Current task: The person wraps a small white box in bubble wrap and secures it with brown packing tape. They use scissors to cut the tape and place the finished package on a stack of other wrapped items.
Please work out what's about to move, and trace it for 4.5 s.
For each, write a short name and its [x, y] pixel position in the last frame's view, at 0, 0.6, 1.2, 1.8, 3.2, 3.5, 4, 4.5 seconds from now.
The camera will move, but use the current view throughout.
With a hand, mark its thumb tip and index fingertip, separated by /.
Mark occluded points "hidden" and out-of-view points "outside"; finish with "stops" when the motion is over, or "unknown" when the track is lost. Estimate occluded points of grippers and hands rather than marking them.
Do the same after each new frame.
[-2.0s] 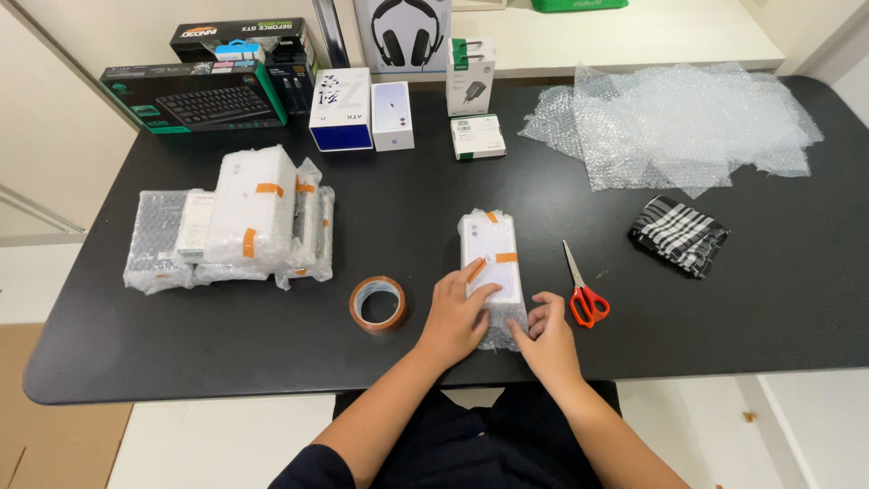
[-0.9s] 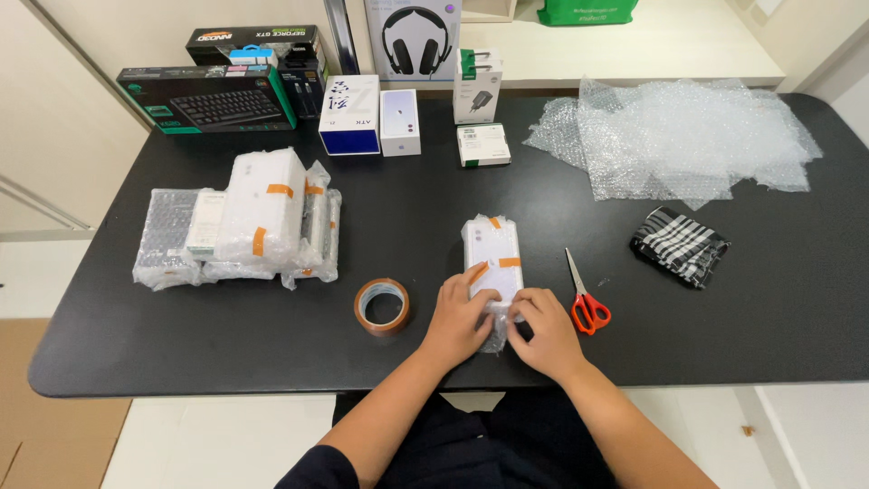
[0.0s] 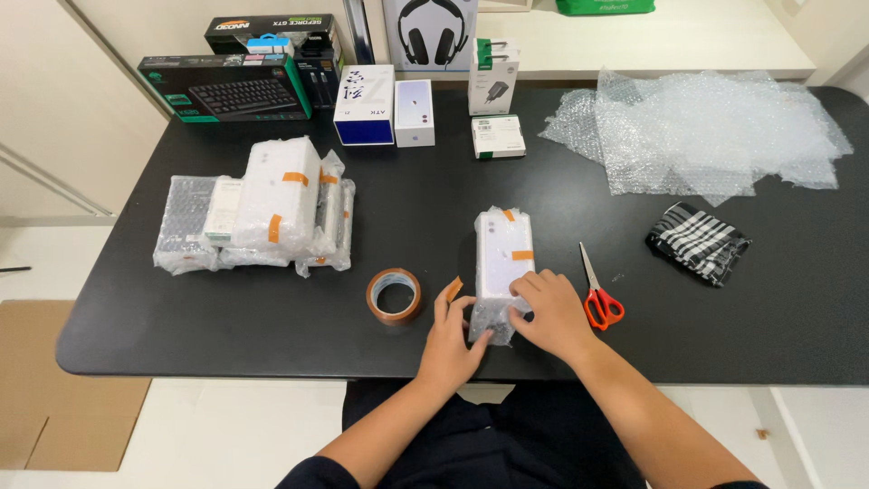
short strip of brown tape: [454, 289] [470, 280] [483, 287] [495, 257] [493, 250] [492, 248] [490, 244] [486, 241]
left hand: [488, 335]/[473, 304] [495, 324]/[495, 297] [494, 308]/[503, 295] [502, 315]/[508, 280] [513, 304]/[504, 277] [512, 305]/[504, 277] [509, 303]/[501, 273] [511, 303]/[496, 272]
right hand: [513, 308]/[514, 298] [512, 309]/[513, 301] [516, 306]/[511, 299] [513, 307]/[513, 298] [494, 351]/[506, 322] [508, 335]/[501, 320] [505, 321]/[497, 316] [507, 316]/[502, 316]

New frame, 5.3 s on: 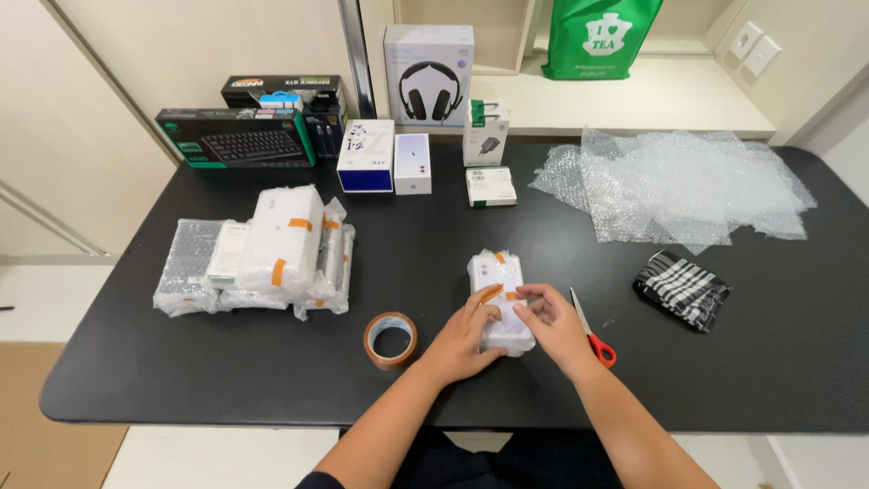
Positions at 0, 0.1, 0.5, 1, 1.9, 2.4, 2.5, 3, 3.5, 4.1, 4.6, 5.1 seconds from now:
short strip of brown tape: [490, 293] [492, 293] [501, 289] [514, 365] hidden hidden hidden hidden [508, 344] stops
left hand: [505, 354]/[498, 320] [505, 355]/[499, 321] [504, 355]/[493, 321] [502, 357]/[498, 323] [501, 350]/[497, 327] [508, 353]/[503, 327] [507, 354]/[502, 327] [505, 358]/[500, 326] [508, 356]/[498, 326] [509, 356]/[499, 321] [509, 356]/[500, 320] [487, 315]/[466, 298]
right hand: [517, 306]/[519, 289] [505, 298]/[511, 276] [514, 288]/[515, 285] [518, 369]/[518, 362] [510, 349]/[508, 337] [513, 347]/[508, 330] [512, 345]/[509, 329] [511, 343]/[508, 327] [512, 341]/[511, 326] [512, 327]/[516, 315] [508, 329]/[515, 318] [527, 309]/[528, 307]

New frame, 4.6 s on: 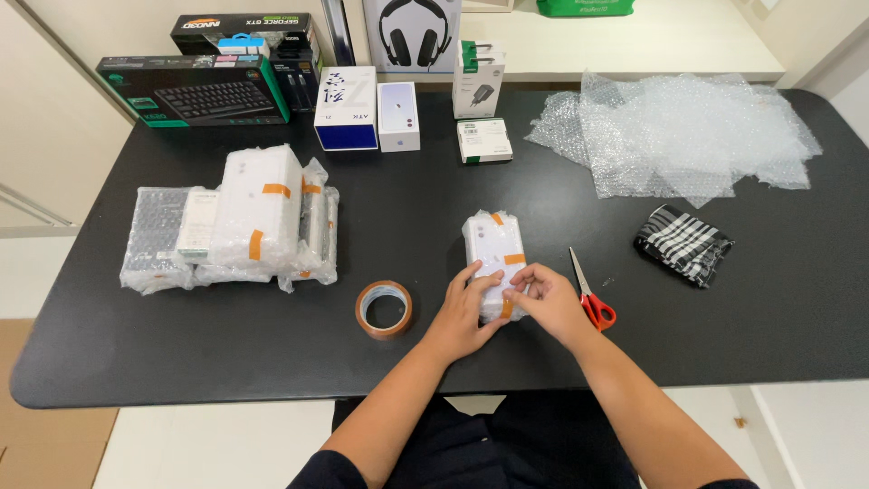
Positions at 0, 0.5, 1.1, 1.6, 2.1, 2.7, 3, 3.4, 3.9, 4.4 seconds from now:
small white phone box in bubble wrap: [496, 265] [499, 266] [504, 248] [504, 248] [500, 251] [491, 256] [485, 263] [477, 270] [487, 268] [504, 260]
left hand: [507, 323]/[498, 287] [484, 282]/[460, 264] [487, 281]/[473, 247] [484, 276]/[473, 247] [485, 276]/[471, 248] [471, 263]/[470, 253] [462, 255]/[508, 258] [460, 261]/[501, 257] [467, 270]/[495, 258] [473, 274]/[474, 264]
right hand: [506, 295]/[512, 283] [525, 273]/[526, 271] [524, 282]/[530, 260] [526, 279]/[530, 256] [519, 286]/[529, 260] [501, 305]/[514, 271] [541, 308]/[558, 279] [552, 304]/[551, 283] [547, 307]/[540, 287] [516, 318]/[535, 286]

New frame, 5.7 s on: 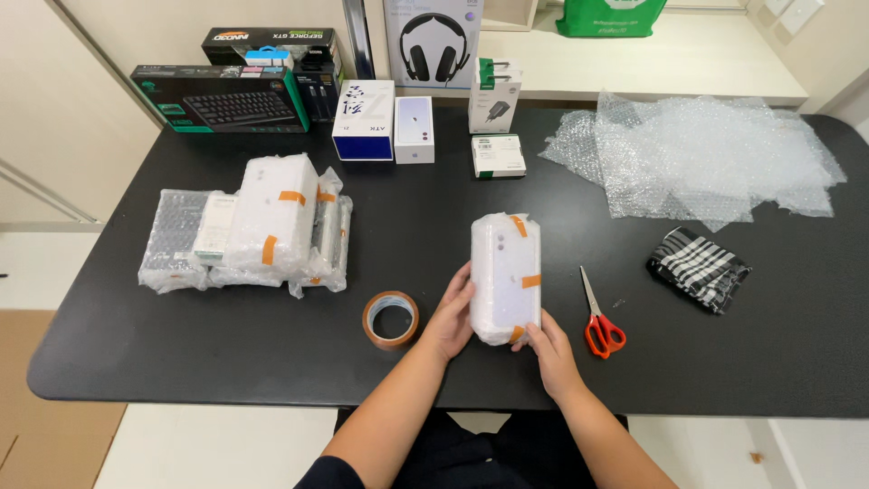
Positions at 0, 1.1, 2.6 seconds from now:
small white phone box in bubble wrap: [506, 278] [498, 280] [479, 287]
short strip of brown tape: [516, 334] [537, 332] [532, 268]
left hand: [472, 282]/[476, 263] [476, 285]/[465, 260] [417, 296]/[406, 287]
right hand: [530, 321]/[522, 302] [539, 310]/[520, 305] [541, 263]/[542, 260]

